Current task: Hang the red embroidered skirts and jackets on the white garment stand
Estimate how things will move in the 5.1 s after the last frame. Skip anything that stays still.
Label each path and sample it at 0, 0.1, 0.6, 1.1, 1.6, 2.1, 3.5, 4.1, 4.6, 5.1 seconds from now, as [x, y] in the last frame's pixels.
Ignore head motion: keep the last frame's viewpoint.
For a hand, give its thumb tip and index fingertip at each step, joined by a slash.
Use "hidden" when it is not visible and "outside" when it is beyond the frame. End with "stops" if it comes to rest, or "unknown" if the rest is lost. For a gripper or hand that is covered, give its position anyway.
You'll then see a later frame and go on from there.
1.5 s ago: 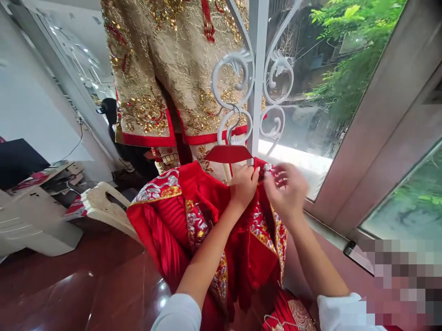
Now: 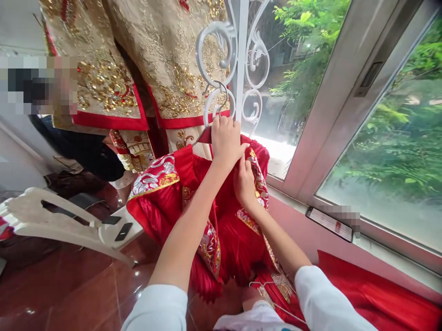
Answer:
red embroidered pleated skirt: [207, 216] [207, 219] [205, 215] [216, 211] [210, 213] [209, 209] [229, 212] [228, 213] [225, 220] [232, 211]
red and black clothes hanger: [215, 135] [215, 136] [215, 133] [217, 132] [215, 130] [215, 130] [224, 136] [227, 133] stops
left hand: [254, 136]/[245, 131] [254, 140]/[245, 132] [255, 140]/[243, 131] [255, 139]/[243, 131] [254, 141]/[241, 131] [242, 133]/[239, 132] [235, 135]/[244, 127] [160, 203]/[168, 198] [144, 190]/[148, 193] [191, 215]/[190, 218]
right hand: [242, 171]/[240, 156] [250, 171]/[254, 157] [255, 185]/[255, 181] [289, 155]/[289, 166] [266, 164]/[265, 162] [260, 149]/[252, 146] [253, 161]/[249, 153] [196, 168]/[201, 170] [203, 155]/[206, 156] [211, 152]/[219, 156]

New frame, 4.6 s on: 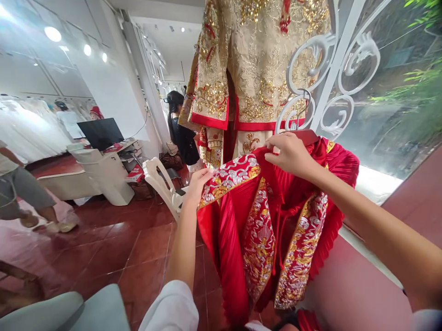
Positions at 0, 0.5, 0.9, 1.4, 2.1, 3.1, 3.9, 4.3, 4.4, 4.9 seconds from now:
red embroidered pleated skirt: [273, 221] [283, 214] [282, 212] [280, 213] [290, 218] [280, 218] [279, 214] [281, 211] [280, 209] [276, 204]
left hand: [216, 170]/[217, 173] [244, 202]/[242, 204] [259, 148]/[261, 148] [263, 149]/[256, 155] [280, 147]/[277, 147] [283, 184]/[288, 183] [279, 195]/[281, 198] [286, 201]/[295, 195] [288, 214]/[297, 208] [284, 261]/[283, 265]
right hand: [267, 154]/[269, 155] [277, 153]/[283, 158] [282, 164]/[277, 160] [323, 150]/[324, 146] [327, 141]/[338, 153] [303, 191]/[300, 190] [305, 206]/[297, 203] [384, 217]/[348, 213] [389, 231]/[352, 223] [302, 258]/[298, 258]

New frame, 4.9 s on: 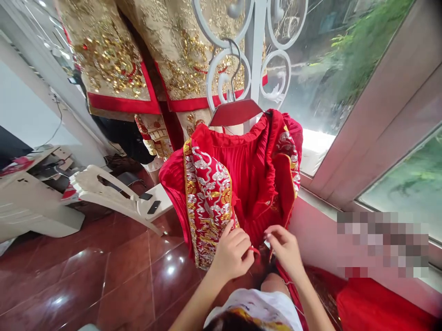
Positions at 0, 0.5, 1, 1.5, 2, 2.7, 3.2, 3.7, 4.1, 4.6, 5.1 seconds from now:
red embroidered pleated skirt: [236, 188] [238, 159] [230, 160] [235, 160] [235, 166] [234, 173] [236, 173] [238, 164] [232, 171] [232, 170] [240, 165]
left hand: [249, 245]/[248, 249] [244, 253]/[248, 257] [239, 253]/[243, 253] [241, 253]/[244, 240] [247, 239]/[234, 226] [241, 233]/[229, 222] [238, 235]/[226, 221] [250, 237]/[250, 228] [259, 236]/[253, 225] [257, 236]/[257, 238] [247, 249]/[250, 254]
right hand: [266, 233]/[263, 233] [242, 214]/[243, 220] [237, 215]/[239, 217] [238, 216]/[240, 219] [248, 216]/[252, 219] [240, 215]/[241, 217] [239, 214]/[242, 218] [258, 226]/[260, 229] [266, 229]/[265, 231] [270, 229]/[269, 235] [251, 246]/[253, 252]

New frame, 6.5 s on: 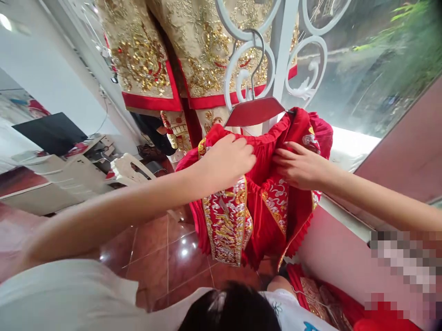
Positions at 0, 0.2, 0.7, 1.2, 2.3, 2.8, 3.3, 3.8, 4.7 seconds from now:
red embroidered pleated skirt: [257, 193] [256, 192] [256, 191] [257, 196] [252, 195] [250, 184] stops
left hand: [252, 173]/[245, 176] [238, 184]/[227, 182] [225, 177]/[227, 174] [217, 160]/[217, 165] [255, 175]/[251, 164] [263, 196]/[257, 186] [260, 218]/[247, 214] [241, 207]/[237, 196] [275, 236]/[270, 226]
right hand: [281, 172]/[275, 178] [277, 178]/[272, 184] [258, 138]/[254, 141] [273, 161]/[261, 163] [284, 175]/[278, 166] [264, 207]/[263, 201] [261, 222]/[261, 226] [264, 234]/[271, 239] [273, 219]/[273, 222]

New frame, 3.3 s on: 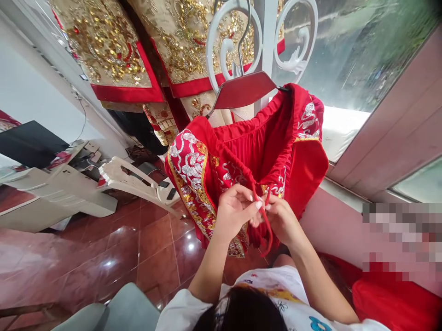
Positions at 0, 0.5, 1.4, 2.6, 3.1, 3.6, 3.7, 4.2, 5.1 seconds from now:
red embroidered pleated skirt: [245, 167] [246, 163] [246, 167] [250, 166] [247, 173] [244, 174] stops
left hand: [262, 202]/[247, 200] [240, 194]/[236, 184] [278, 218]/[271, 209] [210, 205]/[228, 207] [198, 198]/[202, 210] [142, 127]/[156, 151] [153, 135]/[172, 145] [234, 157]/[233, 131] [148, 178]/[136, 199]
right hand: [263, 206]/[263, 210] [267, 217]/[274, 221] [274, 201]/[274, 205] [256, 193]/[254, 195] [277, 187]/[276, 189] [304, 178]/[301, 173] [300, 175]/[295, 176] [253, 173]/[257, 162] [316, 173]/[315, 168]

